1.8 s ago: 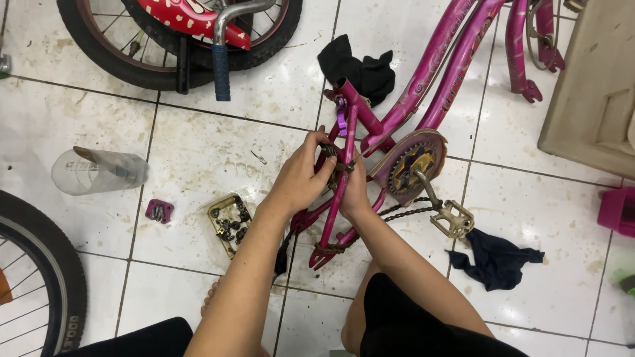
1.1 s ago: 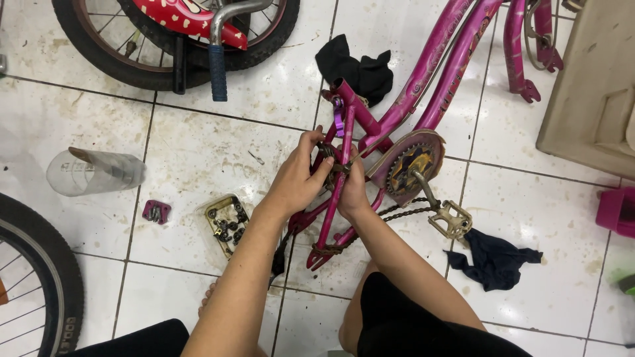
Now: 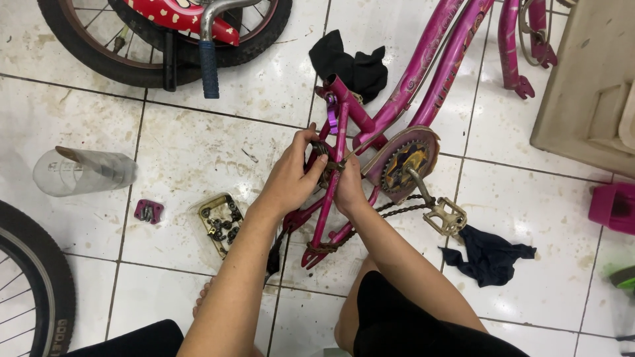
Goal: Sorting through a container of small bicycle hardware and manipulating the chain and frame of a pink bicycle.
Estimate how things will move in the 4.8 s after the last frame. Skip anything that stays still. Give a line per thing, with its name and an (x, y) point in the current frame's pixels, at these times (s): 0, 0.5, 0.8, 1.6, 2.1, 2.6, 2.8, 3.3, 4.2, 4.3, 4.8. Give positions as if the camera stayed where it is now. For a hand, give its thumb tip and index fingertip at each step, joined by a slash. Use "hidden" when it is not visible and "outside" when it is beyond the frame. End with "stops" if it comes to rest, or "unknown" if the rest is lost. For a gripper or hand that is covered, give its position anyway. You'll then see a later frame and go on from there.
left hand: (324, 156)/(318, 141) (324, 156)/(318, 141) (327, 155)/(320, 139) (325, 156)/(327, 141) (324, 155)/(328, 140) (324, 154)/(329, 141) (323, 155)/(329, 141) (322, 155)/(326, 142) (323, 158)/(328, 146) stops
right hand: (341, 146)/(328, 157) (338, 149)/(332, 155) (337, 150)/(333, 155) (339, 149)/(332, 153) (340, 147)/(330, 156) (336, 149)/(335, 153) (335, 149)/(334, 153) (337, 150)/(333, 142) (341, 151)/(331, 156) stops

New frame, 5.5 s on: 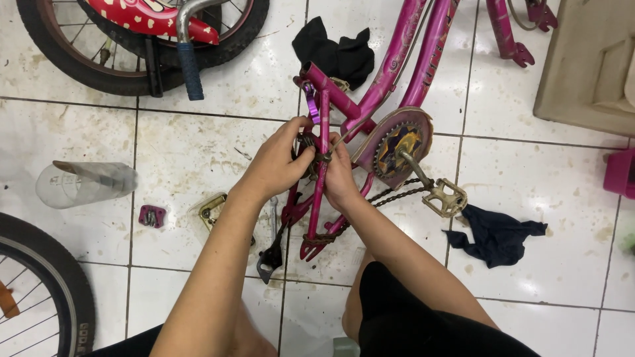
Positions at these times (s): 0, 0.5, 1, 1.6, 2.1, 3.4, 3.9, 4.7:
pink bicycle frame: (363, 111) (361, 110) (361, 110) (350, 104) (350, 102) (357, 114) (365, 108) (362, 118)
small silver wrench: (274, 216) (274, 216) (274, 216) hidden hidden hidden (367, 204) (333, 163)
metal brake caliper: (309, 148) (306, 146) (306, 146) (297, 138) (303, 133) (316, 155) (313, 150) (306, 160)
left hand: (311, 150)/(312, 124) (312, 146)/(299, 124) (312, 146)/(297, 122) (299, 138)/(286, 125) (320, 138)/(297, 121) (318, 150)/(308, 136) (338, 177)/(299, 131) (323, 172)/(293, 137)
right hand: (324, 137)/(320, 146) (325, 140)/(320, 134) (321, 141)/(319, 139) (351, 178)/(341, 172) (300, 280)/(283, 277) (281, 221)/(279, 224) (377, 212)/(358, 209) (335, 186)/(316, 181)

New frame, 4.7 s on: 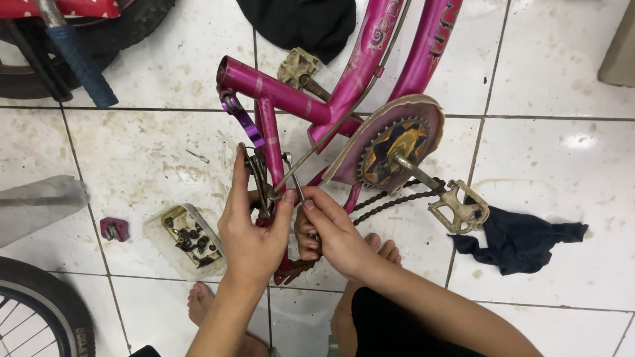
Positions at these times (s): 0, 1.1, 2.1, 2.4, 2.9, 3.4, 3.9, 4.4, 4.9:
small silver wrench: (297, 185) (296, 198) (334, 176) (336, 182) (305, 245) hidden hidden hidden (294, 164)
right hand: (309, 202)/(285, 198) (304, 207)/(283, 191) (309, 145)/(297, 163) (318, 141)/(305, 170) (319, 217)/(295, 215) (300, 215)/(280, 205) (286, 155)/(270, 149) (275, 158)/(283, 148) (282, 165)/(280, 174)

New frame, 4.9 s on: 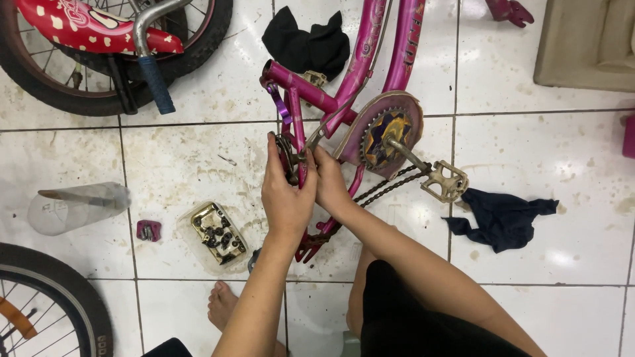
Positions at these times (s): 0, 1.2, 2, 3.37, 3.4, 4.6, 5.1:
small silver wrench: (315, 142) (314, 152) hidden (333, 143) stops
left hand: (313, 162)/(271, 135) (311, 174)/(271, 133) (317, 178)/(276, 137) (301, 168)/(278, 136) (302, 168)/(278, 136) (298, 168)/(280, 134) (293, 168)/(277, 133)
right hand: (301, 156)/(299, 165) (319, 157)/(305, 151) (316, 153)/(302, 153) (308, 142)/(310, 146) (307, 142)/(310, 147) (319, 137)/(312, 129) (314, 140)/(314, 144)

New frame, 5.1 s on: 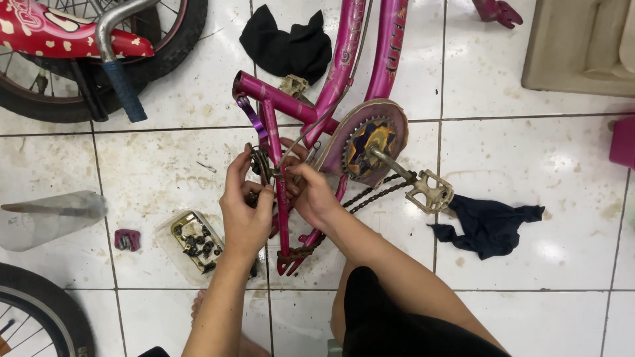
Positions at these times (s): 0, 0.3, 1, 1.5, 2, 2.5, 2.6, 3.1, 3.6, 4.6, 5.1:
small silver wrench: (311, 157) (310, 158) (309, 159) (308, 158) (309, 162) (310, 159) (311, 158) (291, 169) hidden hidden hidden
left hand: (266, 187)/(249, 151) (266, 187)/(249, 152) (266, 188)/(248, 152) (266, 188)/(248, 152) (267, 189)/(250, 153) (271, 189)/(254, 155) (273, 188)/(255, 154) (268, 184)/(252, 153) (289, 180)/(249, 149) (290, 173)/(254, 148) (290, 171)/(252, 144)
right hand: (288, 157)/(289, 161) (285, 171)/(285, 157) (281, 159)/(278, 147) (286, 157)/(282, 157) (285, 157)/(282, 152) (284, 155)/(283, 160) (286, 157)/(285, 159) (293, 174)/(282, 162) (291, 177)/(280, 163) (274, 143)/(281, 119) (284, 156)/(282, 131)

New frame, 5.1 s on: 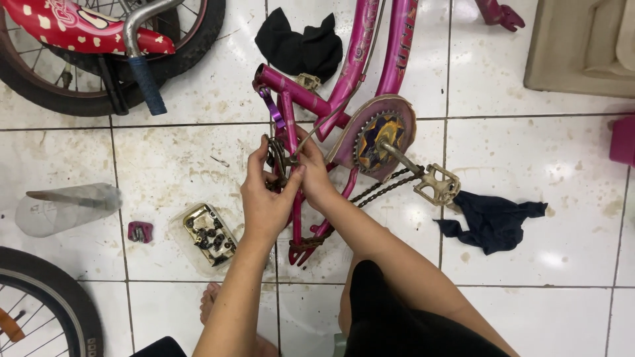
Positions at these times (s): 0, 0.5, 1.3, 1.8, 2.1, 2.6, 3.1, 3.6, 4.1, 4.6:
left hand: (301, 165)/(266, 139) (307, 169)/(274, 148) stops
right hand: (294, 154)/(293, 131) (294, 153)/(295, 129) (306, 158)/(299, 146) (299, 140)/(302, 151) (297, 143)/(301, 149) (297, 145)/(300, 150) (297, 142)/(303, 143) (305, 144)/(306, 144) (304, 143)/(303, 145) (306, 144)/(304, 150)

